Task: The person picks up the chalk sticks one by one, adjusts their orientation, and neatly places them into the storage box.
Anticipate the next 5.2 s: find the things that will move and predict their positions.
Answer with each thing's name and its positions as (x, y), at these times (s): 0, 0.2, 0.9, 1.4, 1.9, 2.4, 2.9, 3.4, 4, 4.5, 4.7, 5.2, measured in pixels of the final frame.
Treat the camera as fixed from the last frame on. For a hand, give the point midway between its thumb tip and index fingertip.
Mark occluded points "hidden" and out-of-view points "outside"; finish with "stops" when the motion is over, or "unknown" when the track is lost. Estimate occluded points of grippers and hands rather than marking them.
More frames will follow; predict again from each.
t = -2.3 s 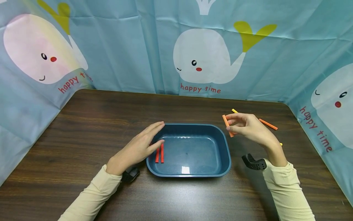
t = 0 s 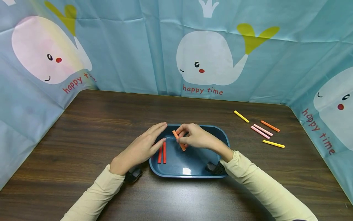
orange chalk stick: (179, 141) (178, 143) (172, 149) (168, 151) stops
right hand: (173, 140) (172, 141) (167, 144) (167, 145) (174, 139) (187, 132) (201, 127) (218, 125) (234, 126) (245, 128) (248, 128) (254, 128)

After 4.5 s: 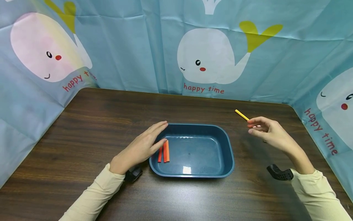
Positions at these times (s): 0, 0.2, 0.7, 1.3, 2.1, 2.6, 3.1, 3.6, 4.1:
orange chalk stick: (273, 126) (273, 126) (273, 126) (273, 126) (271, 126) (271, 125) (270, 124) (264, 123) (259, 123)
right hand: (246, 128) (249, 128) (256, 127) (262, 125) (268, 124) (269, 125) (267, 123) (260, 122) (254, 122)

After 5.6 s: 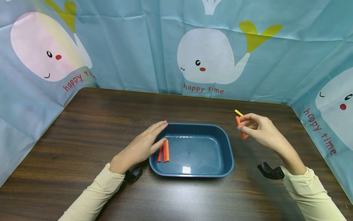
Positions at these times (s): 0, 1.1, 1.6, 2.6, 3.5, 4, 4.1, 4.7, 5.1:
orange chalk stick: (241, 128) (221, 126) (208, 125) (190, 131) (182, 144) (179, 147) (178, 148) (170, 150) (170, 150)
right hand: (236, 125) (216, 123) (202, 122) (184, 128) (175, 141) (171, 142) stops

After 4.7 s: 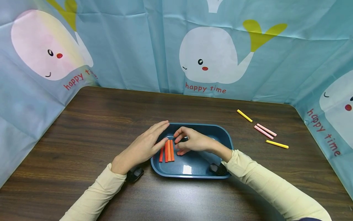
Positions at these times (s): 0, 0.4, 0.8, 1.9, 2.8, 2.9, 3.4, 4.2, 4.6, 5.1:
right hand: (171, 143) (171, 141) (172, 140) (192, 128) (209, 128) (212, 128) (226, 129) (245, 136) (252, 136) (259, 139)

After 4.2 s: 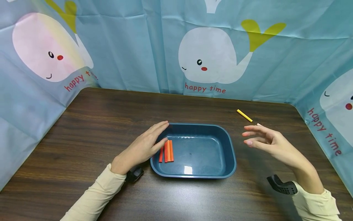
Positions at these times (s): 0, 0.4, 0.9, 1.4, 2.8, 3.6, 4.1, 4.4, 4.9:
yellow chalk stick: (275, 144) (275, 144) (275, 144) (275, 144) (274, 143) (270, 139) (262, 138) (259, 137) (256, 137)
right hand: (244, 136) (251, 136) (258, 139) (267, 139) (272, 145) (267, 139) (261, 138) (259, 137) (253, 136)

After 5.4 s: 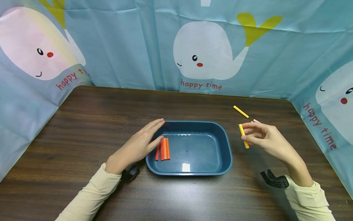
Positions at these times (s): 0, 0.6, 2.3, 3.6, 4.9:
yellow chalk stick: (244, 136) (231, 135) (185, 133) (176, 142) (170, 149)
right hand: (239, 133) (225, 133) (179, 131) (170, 141) (169, 141)

